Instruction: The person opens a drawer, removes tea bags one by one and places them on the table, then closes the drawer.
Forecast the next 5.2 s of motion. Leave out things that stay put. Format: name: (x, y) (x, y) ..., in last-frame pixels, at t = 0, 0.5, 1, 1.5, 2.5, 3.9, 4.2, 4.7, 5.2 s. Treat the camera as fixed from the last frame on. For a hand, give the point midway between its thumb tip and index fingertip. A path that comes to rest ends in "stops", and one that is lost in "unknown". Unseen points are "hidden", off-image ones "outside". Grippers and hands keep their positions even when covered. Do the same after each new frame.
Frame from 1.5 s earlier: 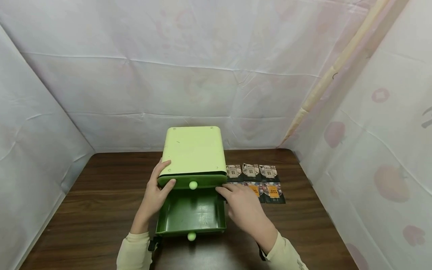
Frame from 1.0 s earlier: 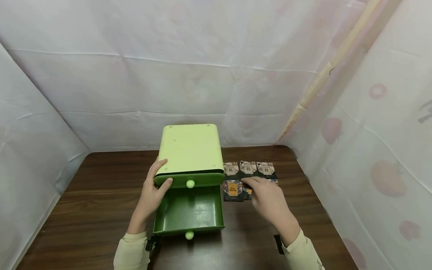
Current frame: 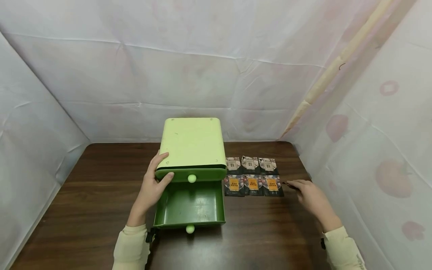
right hand: (293, 187) (292, 182) (289, 181) (289, 187) (287, 191) (249, 196) (218, 236) (197, 252) (192, 247)

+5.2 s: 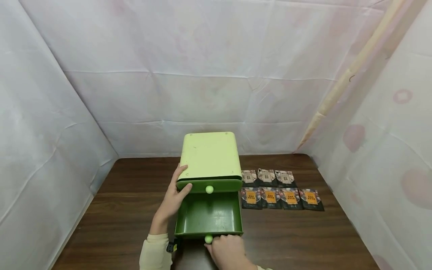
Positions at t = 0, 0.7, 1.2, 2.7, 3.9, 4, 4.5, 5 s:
green drawer with round knob: (209, 216) (209, 214) (209, 208) (210, 195) (211, 190) stops
green drawer with round knob: hidden hidden hidden (200, 204) (205, 200) (205, 200) (209, 204) (212, 210)
right hand: (211, 256) (209, 244) (209, 231) (209, 207) (210, 207) (210, 207) (211, 216) (211, 230)

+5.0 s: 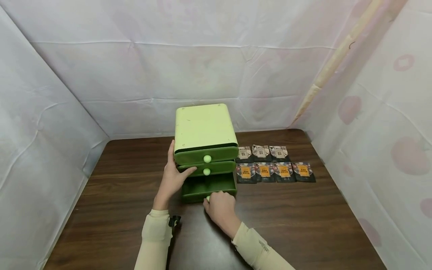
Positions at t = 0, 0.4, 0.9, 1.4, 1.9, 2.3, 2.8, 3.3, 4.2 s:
green drawer with round knob: (208, 188) (208, 192) (207, 197) stops
right hand: (208, 206) (207, 214) (206, 222) (209, 221) (199, 191) (191, 187) (191, 185) (189, 184) (199, 190)

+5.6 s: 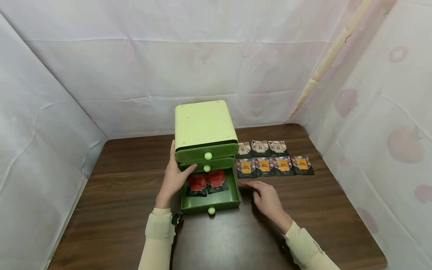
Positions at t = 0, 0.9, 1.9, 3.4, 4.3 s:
right hand: (250, 188) (245, 196) (247, 194) (214, 190) (213, 187)

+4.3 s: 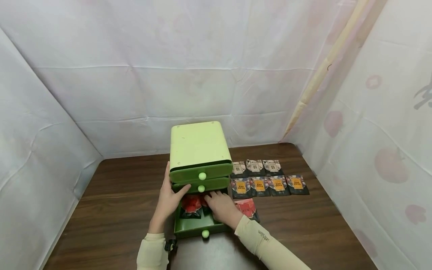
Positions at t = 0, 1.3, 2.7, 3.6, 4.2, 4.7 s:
red and black tea bag: (209, 202) (212, 199) (262, 202) (265, 207) stops
right hand: (208, 206) (211, 203) (261, 208) (257, 216) (254, 204) (224, 204)

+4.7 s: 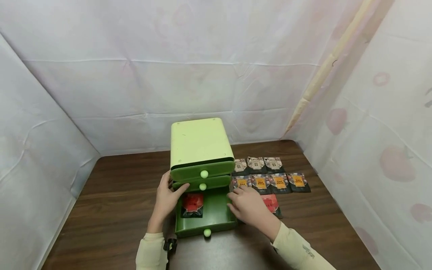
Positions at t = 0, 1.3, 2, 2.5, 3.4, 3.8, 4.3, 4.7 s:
red and black tea bag: (193, 205) (193, 204) (195, 207) (207, 205) (275, 191) (284, 192) (285, 200) (289, 202)
right hand: (226, 203) (190, 211) (196, 212) (210, 209) (279, 194) (290, 197) (291, 202) (292, 206)

